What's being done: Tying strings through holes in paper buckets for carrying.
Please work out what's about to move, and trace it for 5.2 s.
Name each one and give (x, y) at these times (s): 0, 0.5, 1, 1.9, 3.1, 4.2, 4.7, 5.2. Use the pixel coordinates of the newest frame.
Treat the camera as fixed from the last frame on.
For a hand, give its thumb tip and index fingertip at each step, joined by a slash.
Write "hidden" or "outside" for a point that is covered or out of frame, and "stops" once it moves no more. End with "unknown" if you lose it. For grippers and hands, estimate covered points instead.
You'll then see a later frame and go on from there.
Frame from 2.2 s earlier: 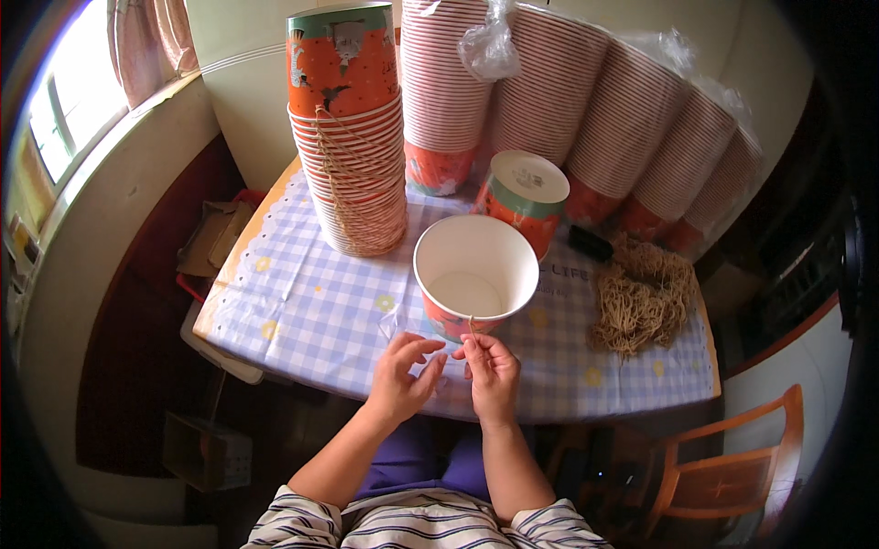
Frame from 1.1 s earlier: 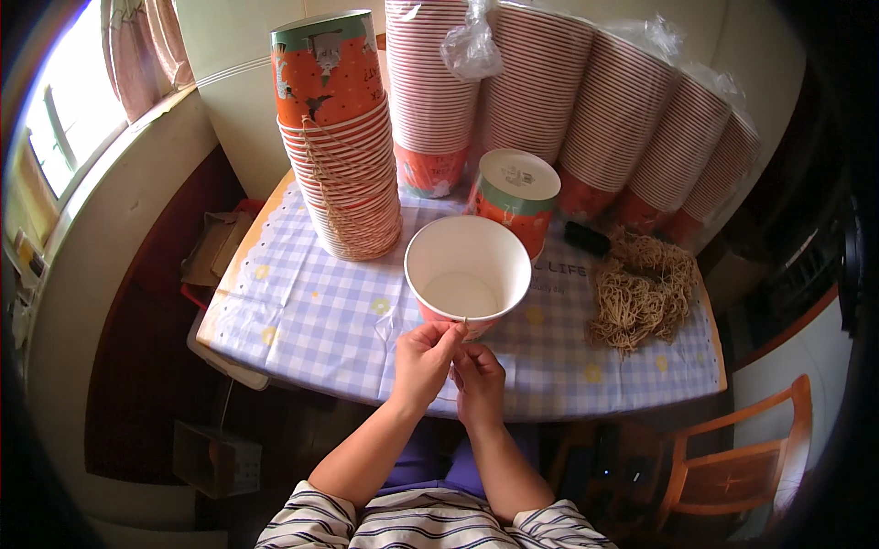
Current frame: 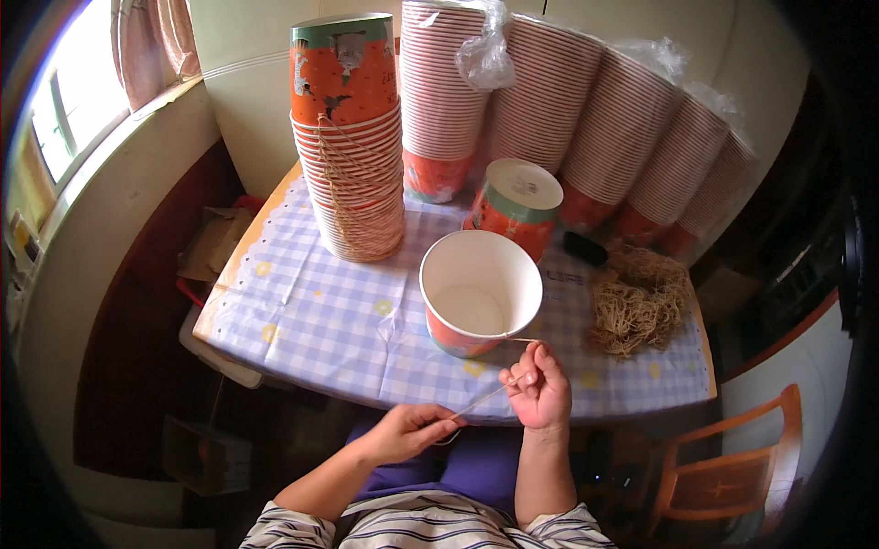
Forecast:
piece of tan twine: (503, 386) (428, 388) (464, 403) (476, 408) (475, 396) (527, 360) (544, 285) (544, 286)
left hand: (453, 425)/(462, 424) (391, 395)/(395, 408) (447, 374)/(468, 412) (445, 411)/(453, 421) (448, 417)/(451, 420) (441, 323)/(441, 312) (448, 258)/(447, 249) (453, 254)/(446, 253)
right hand: (544, 347)/(532, 348) (557, 349)/(567, 338) (442, 430)/(446, 387) (479, 425)/(484, 402) (462, 418)/(465, 410) (520, 339)/(523, 332) (531, 278)/(533, 276) (528, 281)/(533, 282)

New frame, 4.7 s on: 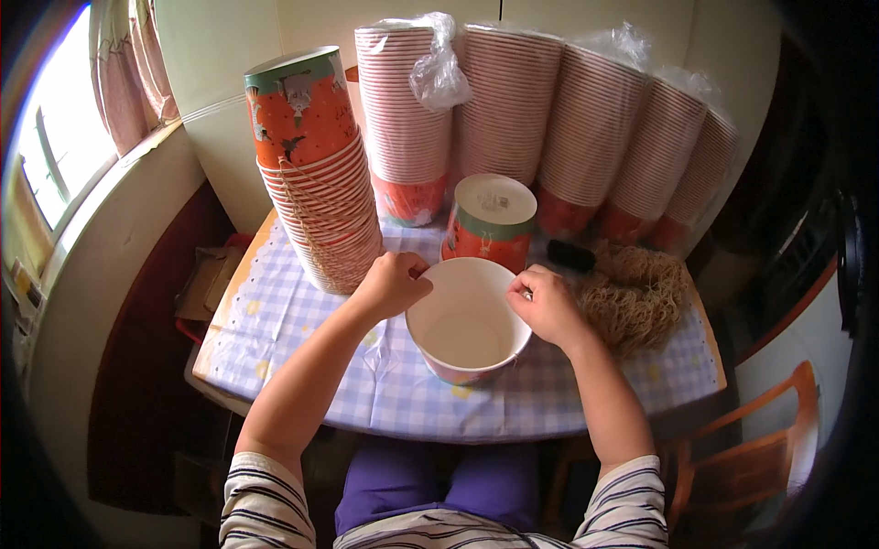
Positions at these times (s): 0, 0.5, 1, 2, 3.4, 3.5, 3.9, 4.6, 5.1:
orange paper bucket with white interior: (468, 320) (465, 323) (464, 324) (470, 345) (473, 346) (475, 346) (479, 343) (470, 342) (482, 347)
piece of tan twine: (526, 299) (525, 301) (519, 294) (504, 306) (499, 309) (499, 310) (442, 387) (455, 365) (425, 369)
left hand: (426, 283)/(425, 273) (430, 278)/(425, 277) (429, 270)/(421, 274) (396, 328)/(395, 341) (404, 346)/(399, 341) (404, 349)/(398, 345) (401, 406)/(406, 407) (411, 382)/(422, 382) (427, 382)/(433, 374)
right hand: (512, 294)/(514, 292) (509, 298)/(514, 298) (505, 291)/(507, 289) (436, 335)/(434, 333) (416, 338)/(412, 335) (414, 343)/(413, 340) (460, 412)/(456, 389) (469, 362)/(456, 352) (432, 339)/(426, 330)

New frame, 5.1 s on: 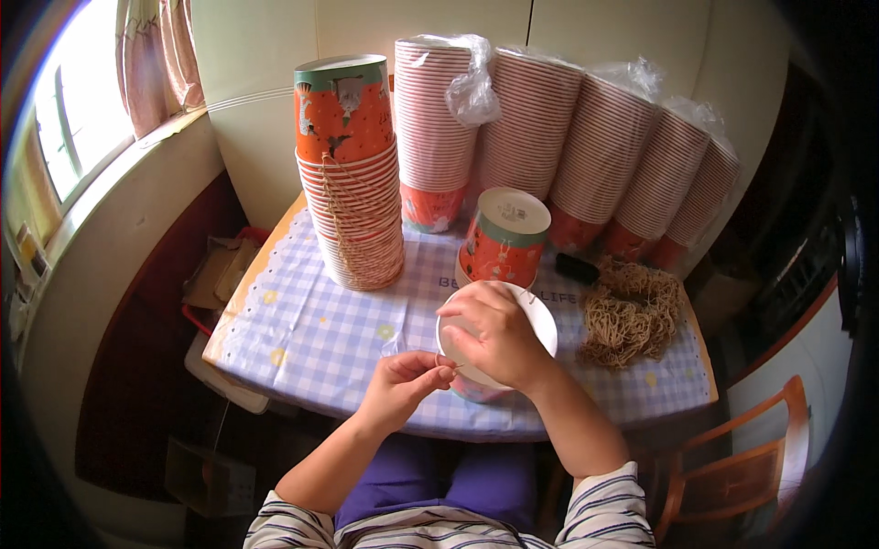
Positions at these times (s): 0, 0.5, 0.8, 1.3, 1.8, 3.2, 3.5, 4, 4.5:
orange paper bucket with white interior: (497, 340) (492, 338) (492, 338) (495, 335) (486, 329) (471, 324) stops
piece of tan twine: (442, 360) (442, 364) (478, 339) (478, 351) (476, 350) (460, 337) stops
left hand: (444, 371)/(450, 365) (434, 376)/(439, 372) (441, 387)/(438, 379) (448, 400)/(444, 393) (445, 398)/(441, 393) (446, 400)/(445, 390) (446, 396)/(447, 389) (443, 402)/(443, 397) (441, 393)/(445, 393)
right hand: (453, 330)/(449, 321) (460, 375)/(457, 364) (462, 382)/(466, 378) (468, 397)/(473, 390) (461, 395)/(463, 386) (466, 389)/(459, 383) (464, 389)/(459, 386) (462, 388)/(456, 383) (472, 383)/(467, 378)

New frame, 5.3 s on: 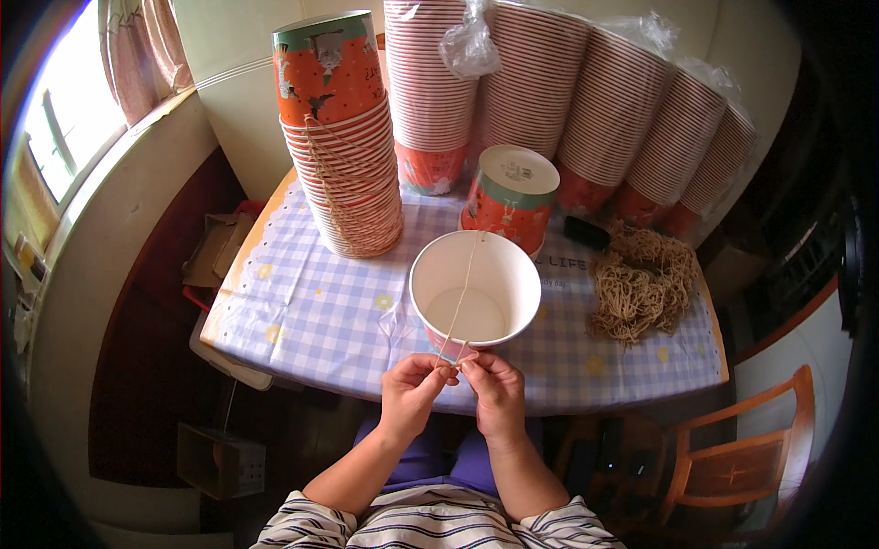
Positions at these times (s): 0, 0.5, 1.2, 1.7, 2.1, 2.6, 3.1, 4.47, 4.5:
left hand: (444, 370)/(447, 366) (459, 370)/(459, 357) (453, 368)/(453, 367) (445, 367)/(451, 367) (451, 370)/(453, 372) (448, 373)/(449, 376) (445, 377)/(449, 380) stops

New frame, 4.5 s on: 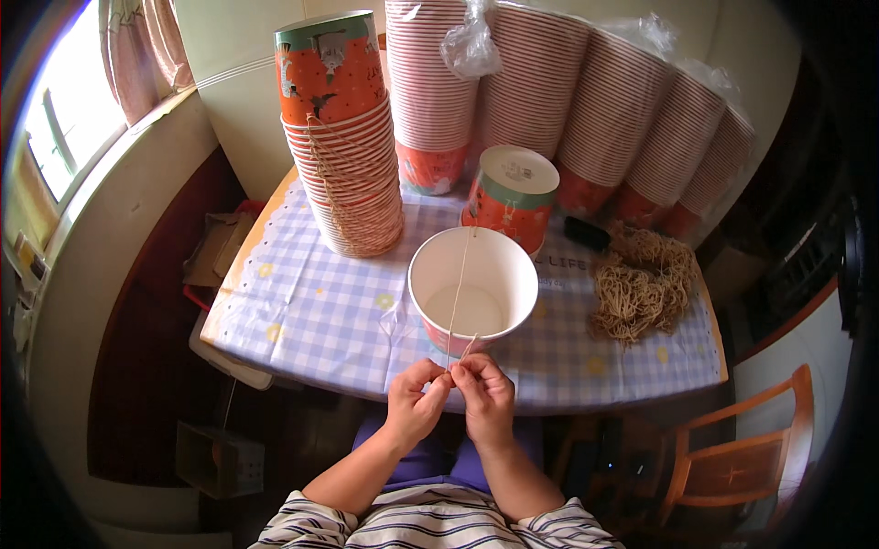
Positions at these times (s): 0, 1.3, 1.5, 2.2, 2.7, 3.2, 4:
left hand: (443, 375)/(445, 384) (453, 369)/(458, 356) (454, 370)/(459, 360) (457, 375)/(463, 364) (458, 377)/(463, 372) stops
right hand: (456, 369)/(456, 370) (472, 356)/(471, 348) (470, 362)/(468, 353) (471, 360)/(470, 353) (474, 350)/(472, 347) stops

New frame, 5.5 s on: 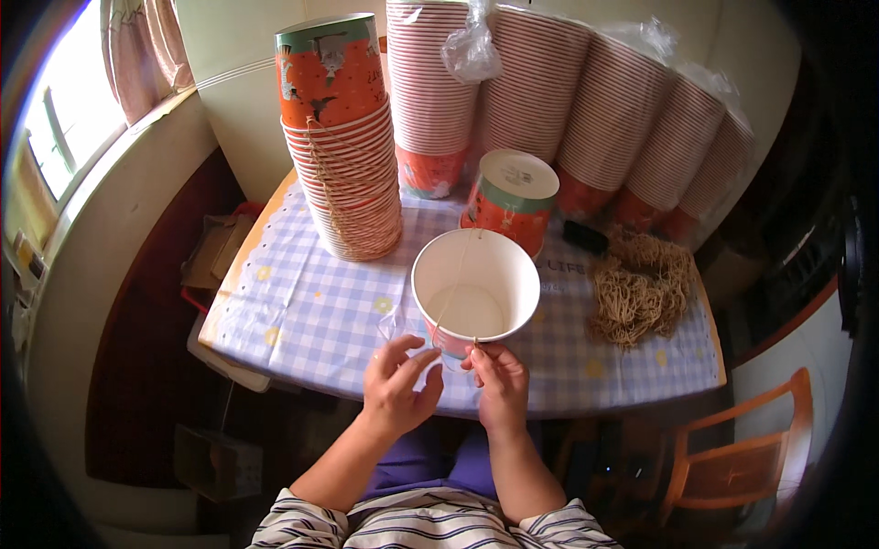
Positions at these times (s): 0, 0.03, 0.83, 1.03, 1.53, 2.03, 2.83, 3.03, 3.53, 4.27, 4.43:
piece of tan twine: (441, 316) (441, 315) (456, 279) (449, 308) (441, 317) (530, 318) (458, 347) stops
left hand: (437, 370)/(440, 353) (433, 365)/(437, 347) (462, 346)/(469, 338) (445, 324)/(451, 300) (427, 283)/(414, 261) (409, 278)/(412, 264) (415, 274)/(409, 255) (412, 311)/(401, 292) (439, 342)/(442, 334) (440, 348)/(444, 336) (439, 347)/(433, 340)
right hand: (475, 348)/(468, 345) (476, 349)/(469, 345) (472, 352)/(470, 351) (484, 360)/(486, 356) (458, 301)/(452, 294) (560, 324)/(557, 319) (519, 352)/(530, 339) (477, 372)/(486, 362) (446, 351)/(454, 348) (444, 354)/(451, 353) (443, 355)/(449, 354)

